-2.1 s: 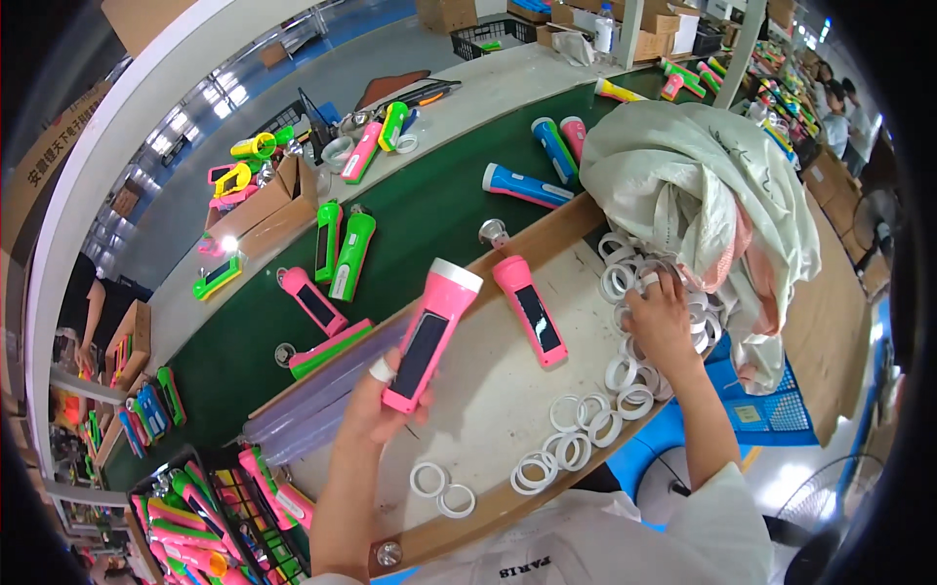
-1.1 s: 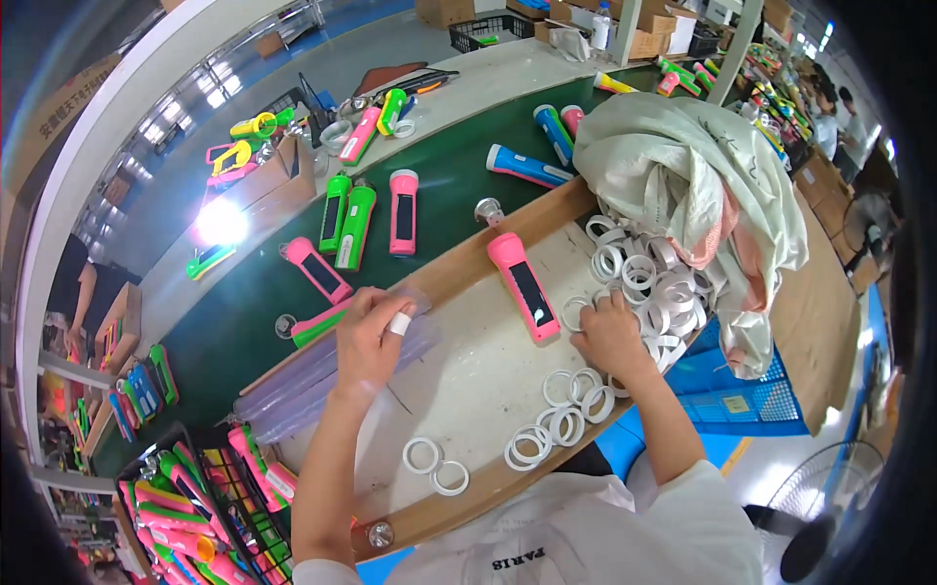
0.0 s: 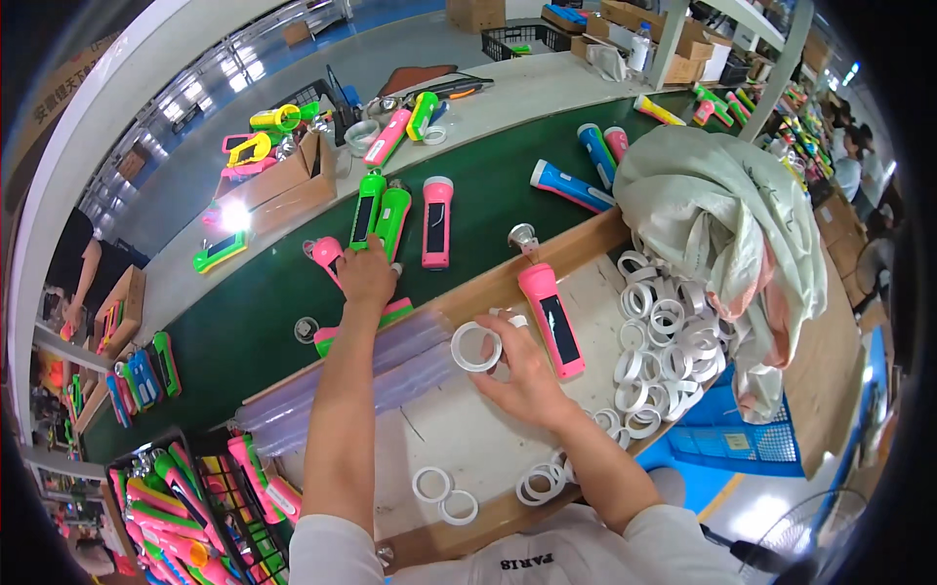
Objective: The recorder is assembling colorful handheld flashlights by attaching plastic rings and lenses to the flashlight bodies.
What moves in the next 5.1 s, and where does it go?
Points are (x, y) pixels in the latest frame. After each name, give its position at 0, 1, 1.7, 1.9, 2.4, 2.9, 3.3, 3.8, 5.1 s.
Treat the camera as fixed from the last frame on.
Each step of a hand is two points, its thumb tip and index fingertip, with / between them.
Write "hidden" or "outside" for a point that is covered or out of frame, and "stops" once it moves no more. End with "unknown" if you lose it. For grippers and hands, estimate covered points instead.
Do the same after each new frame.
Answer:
green and pink flashlight: (391, 224) (393, 464) (371, 469) (391, 485) (429, 510) (475, 459) (495, 431) (529, 461) (507, 471)
white plastic ring: (476, 347) (462, 356) (477, 376) (475, 387) (496, 418) (512, 395) (521, 381) (549, 411) hidden
clear plastic lens: (476, 347) (466, 376) (478, 397) (476, 411) hidden hidden hidden hidden hidden
left hand: (395, 270)/(372, 240) (348, 501)/(346, 443) (336, 509)/(330, 453) (352, 521)/(348, 466) (390, 539)/(393, 478) (434, 486)/(477, 463) (444, 469)/(490, 434) (468, 499)/(519, 475) (451, 510)/(497, 468)
right hand: (476, 373)/(480, 316) (471, 407)/(462, 345) (485, 431)/(472, 386) (483, 441)/(471, 391) (503, 472)/(479, 410) (497, 385)/(476, 403) (521, 357)/(497, 381) (543, 377)/(514, 408) (538, 386)/(505, 421)

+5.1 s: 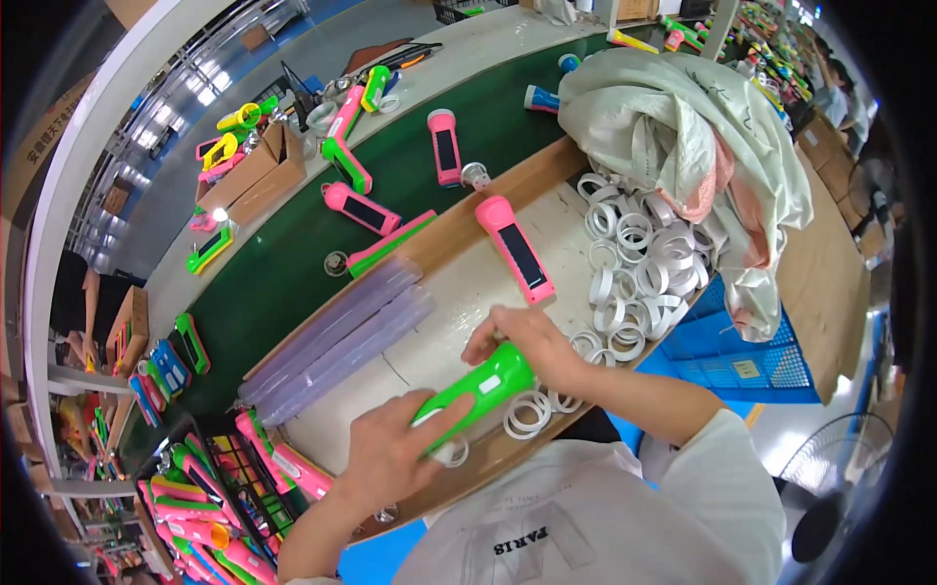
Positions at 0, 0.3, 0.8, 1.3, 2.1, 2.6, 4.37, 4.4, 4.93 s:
green and pink flashlight: (471, 395) (478, 387) (498, 395) (498, 357) (453, 126) stops
green and pink flashlight: (391, 244) (391, 244) (391, 244) (391, 244) (391, 244) (391, 244) (381, 187) (370, 188) (347, 281)
green and pink flashlight: (347, 165) (347, 165) (347, 165) (347, 165) (362, 150) (287, 230) (226, 301) stops
white plastic ring: hidden (511, 340) (504, 340) (495, 307) (442, 96) stops
white plastic ring: hidden hidden hidden hidden hidden (603, 256) (448, 297) (447, 299) (428, 357)
clear plastic lens: hidden hidden hidden hidden hidden hidden (448, 297) (447, 299) (428, 357)
left hand: (435, 450)/(468, 398) (464, 438)/(452, 385) (512, 444)/(505, 423) (466, 403)/(488, 373) (411, 161)/(389, 148) (299, 262)/(294, 255) (367, 216)/(379, 231) (357, 210)/(380, 227) (352, 306)/(392, 310)
right hand: (497, 309)/(474, 351) (499, 286)/(467, 315) (491, 339)/(479, 323) (510, 308)/(483, 294) (571, 268)/(584, 254) (586, 287)/(585, 269) (451, 325)/(449, 263) (452, 327)/(450, 266) (441, 377)/(420, 322)

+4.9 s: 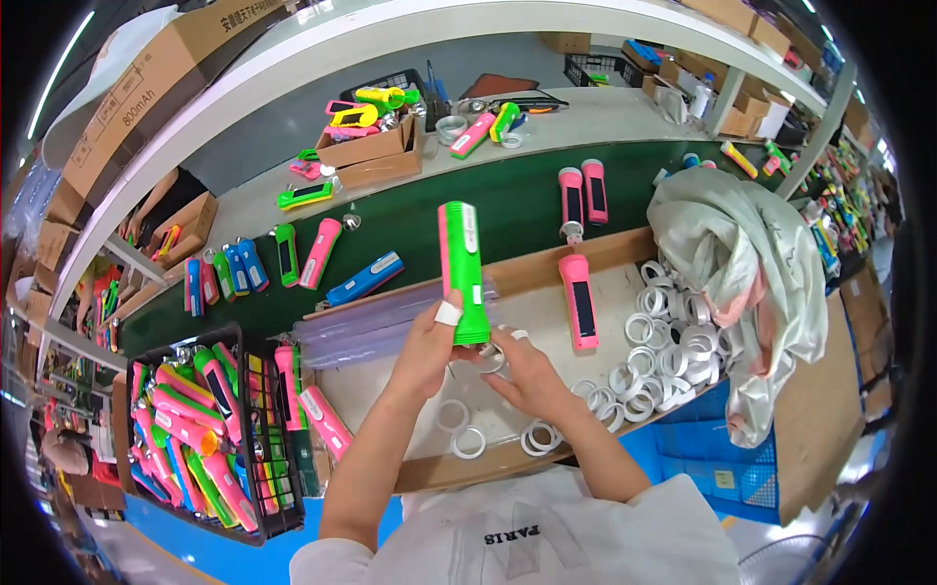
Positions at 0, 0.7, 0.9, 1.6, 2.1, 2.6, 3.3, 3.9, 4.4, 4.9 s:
green and pink flashlight: (463, 273) (428, 362) (440, 367) (467, 481) (507, 417) (497, 388) (514, 414) (512, 388) (482, 346) (500, 207)
white plastic ring: (488, 358) (500, 392) (517, 393) hidden hidden (530, 359) (531, 348) (538, 344) (490, 290) (485, 180)
clear plastic lens: (488, 358) hidden hidden hidden hidden hidden hidden (539, 354) hidden hidden
left hand: (456, 294)/(478, 311) (472, 392)/(464, 367) (488, 402)/(473, 362) (444, 512)/(481, 453) (475, 469)/(489, 409) (483, 424)/(478, 375) (481, 443)/(521, 440) (517, 440)/(496, 398) (487, 376)/(482, 358) (484, 330)/(492, 314)
right hand: (490, 378)/(494, 329) (490, 415)/(495, 351) (479, 413)/(493, 364) (509, 528)/(500, 504) (538, 416)/(508, 390) (518, 330)/(488, 350) (536, 359)/(525, 348) (526, 357)/(533, 343) (531, 370)/(544, 355) (522, 434)/(535, 414)

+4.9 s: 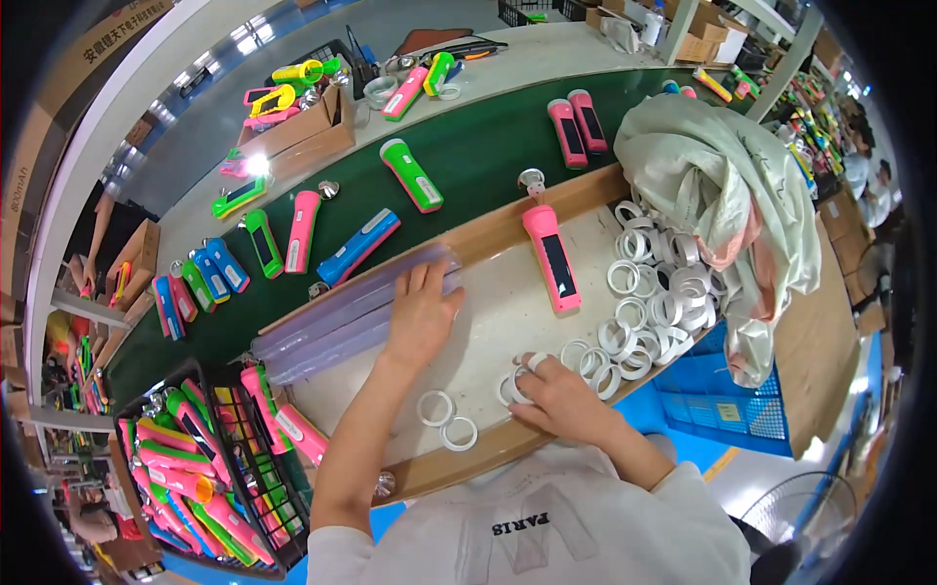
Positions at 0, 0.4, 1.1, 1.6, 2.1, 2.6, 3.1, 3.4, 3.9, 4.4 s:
pink and yellow flashlight: (552, 259) (552, 259) (546, 242) (475, 358) (445, 385) (468, 465) (496, 370) (489, 415) (518, 393) (518, 367)
white plastic ring: (521, 385) (513, 338) (591, 324) (535, 313) (528, 358) (536, 351) (543, 344) (552, 354) (567, 371) (558, 338)
clear plastic lens: hidden (478, 331) (591, 324) (535, 313) hidden hidden hidden hidden hidden hidden
left hand: (452, 307)/(458, 287) (468, 322)/(472, 316) (561, 291)/(553, 268) (437, 422)/(459, 392) (412, 431)/(433, 373) (448, 489)/(471, 442) (452, 414)/(488, 376) (468, 447)/(484, 401) (481, 427)/(513, 394) (489, 409)/(519, 370)
right hand: (515, 414)/(525, 390) (494, 366)/(517, 308) (568, 345)/(608, 288) (520, 341)/(551, 273) (518, 385)/(512, 323) (524, 501)/(513, 465) (538, 308)/(505, 336) (547, 382)/(506, 360) (556, 326)/(524, 352) (547, 304)/(524, 332)

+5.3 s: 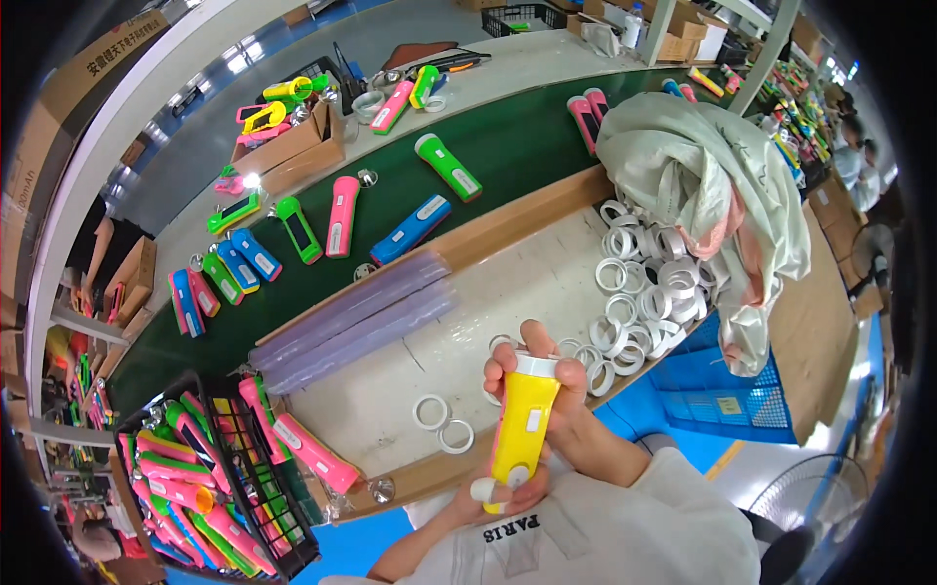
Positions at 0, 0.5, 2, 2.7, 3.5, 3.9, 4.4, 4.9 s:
pink and yellow flashlight: (521, 429) (497, 392) (503, 390) (517, 424) (457, 406) (461, 389) (493, 417) (487, 412)
white plastic ring: (536, 364) (516, 347) (522, 351) (533, 372) (463, 359) (469, 332) (496, 359) (507, 366)
clear plastic lens: hidden (519, 345) (525, 345) (498, 349) (466, 353) (473, 328) (490, 347) (508, 367)
left hand: (510, 496)/(552, 449) (504, 434)/(484, 398) (500, 432)/(487, 397) (517, 497)/(535, 451) (476, 435)/(464, 392) (470, 424)/(449, 380) (515, 450)/(490, 406) (502, 444)/(477, 403)
right hand: (559, 367)/(543, 362) (502, 360)/(509, 333) (513, 356)/(526, 340) (568, 375)/(547, 361) (504, 360)/(485, 336) (475, 352)/(478, 328) (492, 365)/(486, 348) (494, 381)/(508, 371)

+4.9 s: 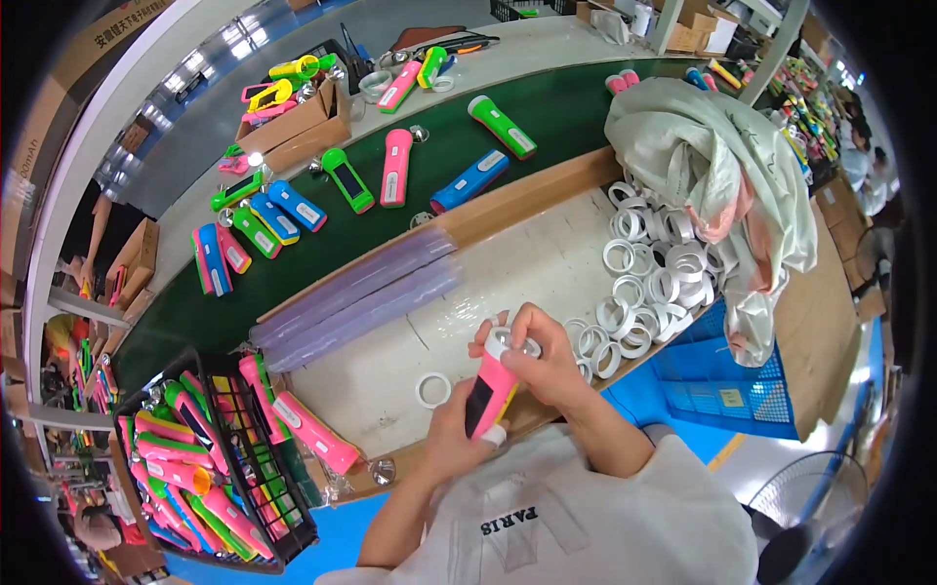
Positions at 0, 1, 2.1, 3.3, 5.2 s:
pink and yellow flashlight: (493, 389) (510, 400) (479, 353) (544, 97) (544, 97)
green and pink flashlight: (395, 168) (395, 168) (395, 168) (328, 189) (368, 404)
white plastic ring: (512, 345) (532, 348) (488, 295) (514, 86) (514, 86)
white plastic ring: (508, 366) (508, 366) (508, 366) (516, 342) (464, 288)
left hand: (508, 425)/(482, 382) (511, 453)/(502, 404) (471, 396)/(493, 369) (332, 238)/(335, 222) (451, 289)/(456, 288)
right hand: (501, 357)/(516, 346) (532, 378)/(533, 354) (530, 290)/(488, 282) (514, 367)/(504, 330) (509, 318)/(517, 315)

